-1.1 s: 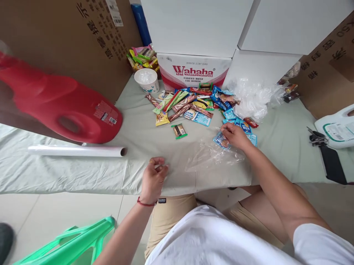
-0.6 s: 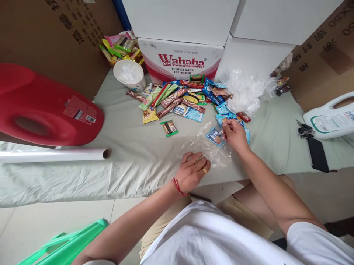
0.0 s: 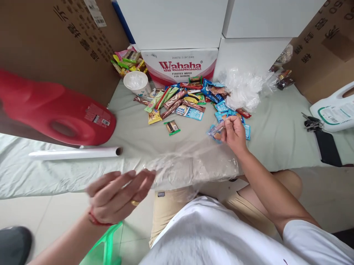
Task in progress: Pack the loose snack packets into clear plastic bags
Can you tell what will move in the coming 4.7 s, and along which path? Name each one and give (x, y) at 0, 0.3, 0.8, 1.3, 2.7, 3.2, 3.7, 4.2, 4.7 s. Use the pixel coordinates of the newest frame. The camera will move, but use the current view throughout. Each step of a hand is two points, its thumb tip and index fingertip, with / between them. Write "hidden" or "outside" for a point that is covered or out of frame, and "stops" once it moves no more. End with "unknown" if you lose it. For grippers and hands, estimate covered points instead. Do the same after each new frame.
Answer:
clear plastic film sheet: (196, 168) (209, 169) (220, 164) (210, 162) (186, 160) (189, 160) (189, 159) (187, 155) (188, 153)
right hand: (225, 121)/(225, 125) (212, 134)/(213, 137) (217, 120)/(217, 124) (221, 118)/(220, 120) unknown

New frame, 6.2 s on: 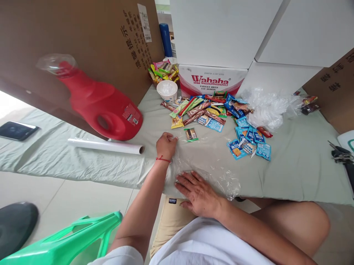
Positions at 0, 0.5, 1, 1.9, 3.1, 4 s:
crumpled wad of clear plastic: (166, 88) (166, 88) (166, 88) (166, 88) (165, 88) (259, 98)
left hand: (176, 138)/(173, 137) (200, 169)/(207, 166) (202, 153)/(203, 145) (193, 157)/(191, 145) (185, 159)/(188, 146) (184, 158)/(187, 146)
right hand: (179, 206)/(174, 187) (182, 200)/(176, 187) (189, 214)/(182, 201) (245, 151)/(248, 143) (182, 98)/(177, 96) unknown

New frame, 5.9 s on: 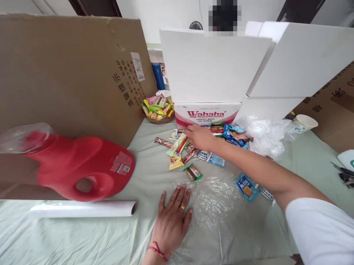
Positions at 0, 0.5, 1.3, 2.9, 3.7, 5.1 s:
translucent red plastic bowl: (159, 113) (154, 120) (183, 146) hidden (320, 139) (320, 139)
yellow snack packets with white labels: hidden hidden hidden (227, 148) (227, 148) (234, 146)
bunch of yellow, pink and green snack packets: (158, 105) (154, 112) (192, 143) (210, 140) stops
right hand: (190, 135)/(187, 135) (153, 129)/(154, 130) (201, 160)/(202, 145) unknown

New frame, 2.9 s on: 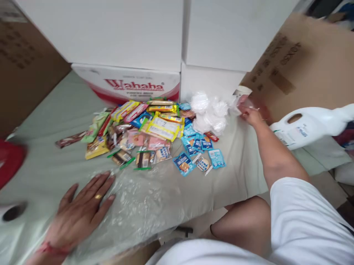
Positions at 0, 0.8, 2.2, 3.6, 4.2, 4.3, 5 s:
yellow snack packets with white labels: (164, 128) (164, 128) (176, 127) (141, 198) (146, 198) (142, 197) (149, 191)

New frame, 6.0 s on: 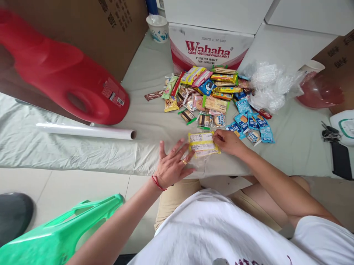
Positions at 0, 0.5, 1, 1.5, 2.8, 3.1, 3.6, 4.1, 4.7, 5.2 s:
clear plastic film sheet: (199, 151) (198, 145) (193, 144) (189, 148) (196, 149) (197, 146) (203, 144) (203, 148) (202, 149) (199, 151)
yellow snack packets with white labels: (204, 144) (204, 144) (201, 145) (199, 149) (197, 150) (198, 148) (204, 146) (205, 149) stops
left hand: (194, 169)/(196, 154) (180, 153)/(179, 158) (175, 145)/(178, 157) (164, 147)/(166, 152) (212, 179)/(222, 172) (196, 159)/(199, 148) (196, 156)/(198, 145) (198, 155)/(200, 145) (184, 146)/(181, 135) (178, 138)/(178, 141)
right hand: (215, 139)/(214, 142) (215, 137)/(216, 140) (200, 140)/(202, 127) (196, 141)/(195, 141) (199, 142)/(191, 140) (197, 141)/(191, 133) (194, 131)/(186, 123) (194, 132)/(194, 133) (200, 156)/(193, 149) (201, 159)/(191, 153)

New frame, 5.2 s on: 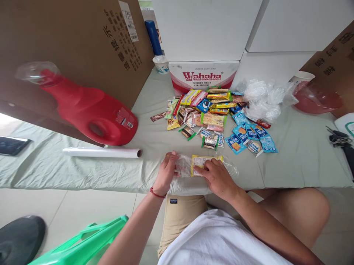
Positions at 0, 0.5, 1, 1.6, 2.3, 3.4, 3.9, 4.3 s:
clear plastic film sheet: (202, 165) (214, 162) (216, 168) (217, 171) (204, 164) (210, 168) (205, 158) (209, 160)
left hand: (179, 154)/(180, 157) (202, 166)/(204, 161) (205, 170)/(206, 162) (209, 178)/(215, 165) (220, 179)/(216, 173) (211, 186)/(214, 177) (206, 174)/(210, 161) (213, 165)/(208, 159)
right hand: (203, 173)/(193, 168) (206, 175)/(200, 177) (225, 161)/(222, 161) (234, 190)/(229, 174) (209, 172)/(206, 175) (226, 173)/(213, 167) (213, 165)/(203, 161) (217, 171)/(211, 155)

